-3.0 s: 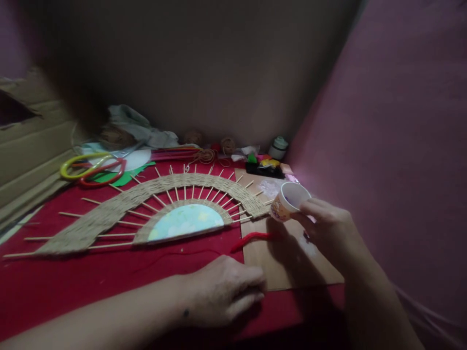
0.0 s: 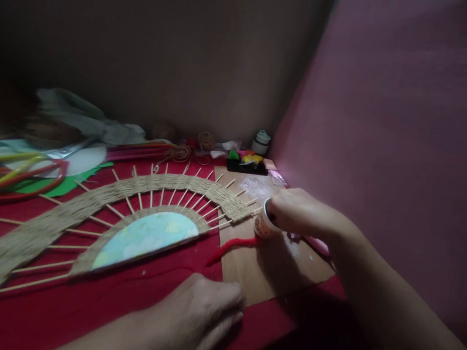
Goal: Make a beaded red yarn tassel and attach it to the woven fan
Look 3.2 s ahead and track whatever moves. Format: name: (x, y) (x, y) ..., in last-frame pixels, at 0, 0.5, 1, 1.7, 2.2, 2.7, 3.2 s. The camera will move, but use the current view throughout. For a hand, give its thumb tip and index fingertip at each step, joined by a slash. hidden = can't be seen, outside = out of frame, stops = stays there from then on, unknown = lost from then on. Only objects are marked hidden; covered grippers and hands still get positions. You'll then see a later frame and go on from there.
paper cup of beads: (266, 220) (273, 221) (277, 227) stops
red yarn tassel with thin thread: (232, 244) (232, 244) (232, 244) (232, 244) (237, 256) stops
left hand: (240, 315)/(234, 327) (239, 324)/(241, 328) outside (63, 309)/(58, 325) (54, 310)/(50, 333) (90, 312)/(105, 281) (68, 289)/(69, 270)
right hand: (286, 218)/(289, 222) (284, 214)/(280, 219) (178, 256)/(172, 268) (149, 275)/(139, 274) (80, 319)/(98, 332) (83, 322)/(110, 318) (94, 315)/(121, 311)

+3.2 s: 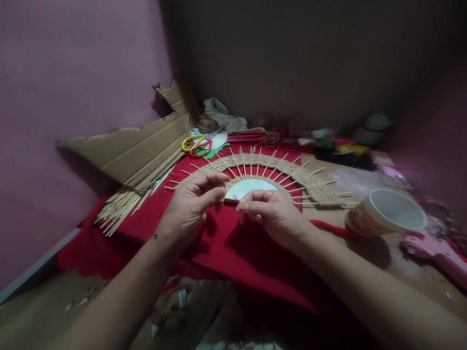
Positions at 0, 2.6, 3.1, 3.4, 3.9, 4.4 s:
yellow and red handled scissors: (200, 145) hidden hidden (205, 212) (194, 200) (194, 200)
right hand: (238, 207)/(247, 213) (251, 209)/(257, 210) (248, 205)/(250, 206) (264, 188)/(265, 188) (266, 183)/(266, 182) (278, 173)/(276, 173)

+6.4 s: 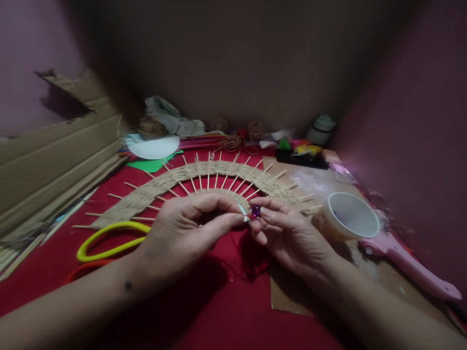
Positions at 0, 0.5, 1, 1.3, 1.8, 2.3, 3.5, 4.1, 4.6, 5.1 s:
purple bead: (256, 211) (254, 214) (251, 218) (250, 218) (248, 220) stops
left hand: (242, 217)/(246, 223) (234, 217)/(240, 224) (235, 224)/(235, 230) (237, 228)/(239, 231) (237, 228)/(238, 234) (238, 229)/(239, 234) (240, 229)/(243, 230) (240, 228)/(237, 232) (241, 228)/(238, 233) (242, 231)/(251, 222)
right hand: (259, 212)/(253, 204) (257, 213)/(255, 209) (252, 215)/(257, 214) (250, 215)/(256, 214) (250, 217)/(254, 216) (250, 218)/(255, 215) (248, 220)/(255, 216) (248, 221)/(254, 218) (246, 224)/(251, 219) (248, 220)/(254, 218)

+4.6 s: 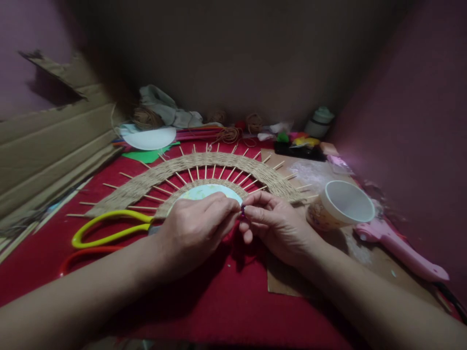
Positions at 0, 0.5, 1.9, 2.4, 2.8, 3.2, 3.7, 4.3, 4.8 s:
left hand: (238, 214)/(235, 219) (239, 217)/(248, 208) (234, 219)/(235, 220) (232, 218)/(237, 217) stops

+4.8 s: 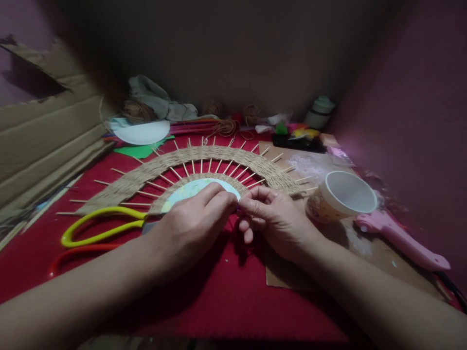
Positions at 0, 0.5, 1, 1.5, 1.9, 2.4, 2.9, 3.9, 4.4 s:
red yarn tassel with thin thread: (234, 222) (234, 223) (234, 222) (234, 222) (239, 234) (235, 223) stops
left hand: (230, 213)/(236, 211) (230, 211)/(238, 209) (232, 213)/(237, 212) (231, 210)/(238, 216) (237, 218)/(246, 213) (235, 208)/(241, 210) (237, 214)/(241, 214) (232, 213)/(237, 214) (233, 213)/(237, 217)

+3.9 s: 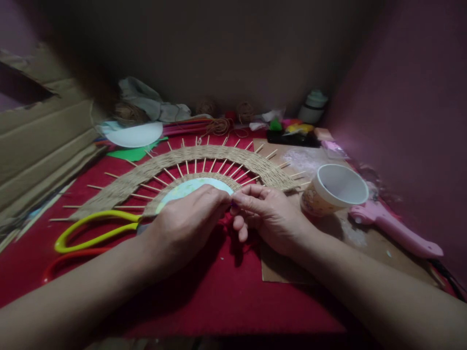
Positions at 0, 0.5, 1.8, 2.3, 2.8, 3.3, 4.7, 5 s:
left hand: (224, 211)/(230, 212) (226, 211)/(231, 215) (225, 209)/(236, 211) (225, 211)/(231, 212) (221, 208)/(230, 211) (228, 204)/(233, 203) (221, 209)/(231, 209) (222, 208)/(232, 208)

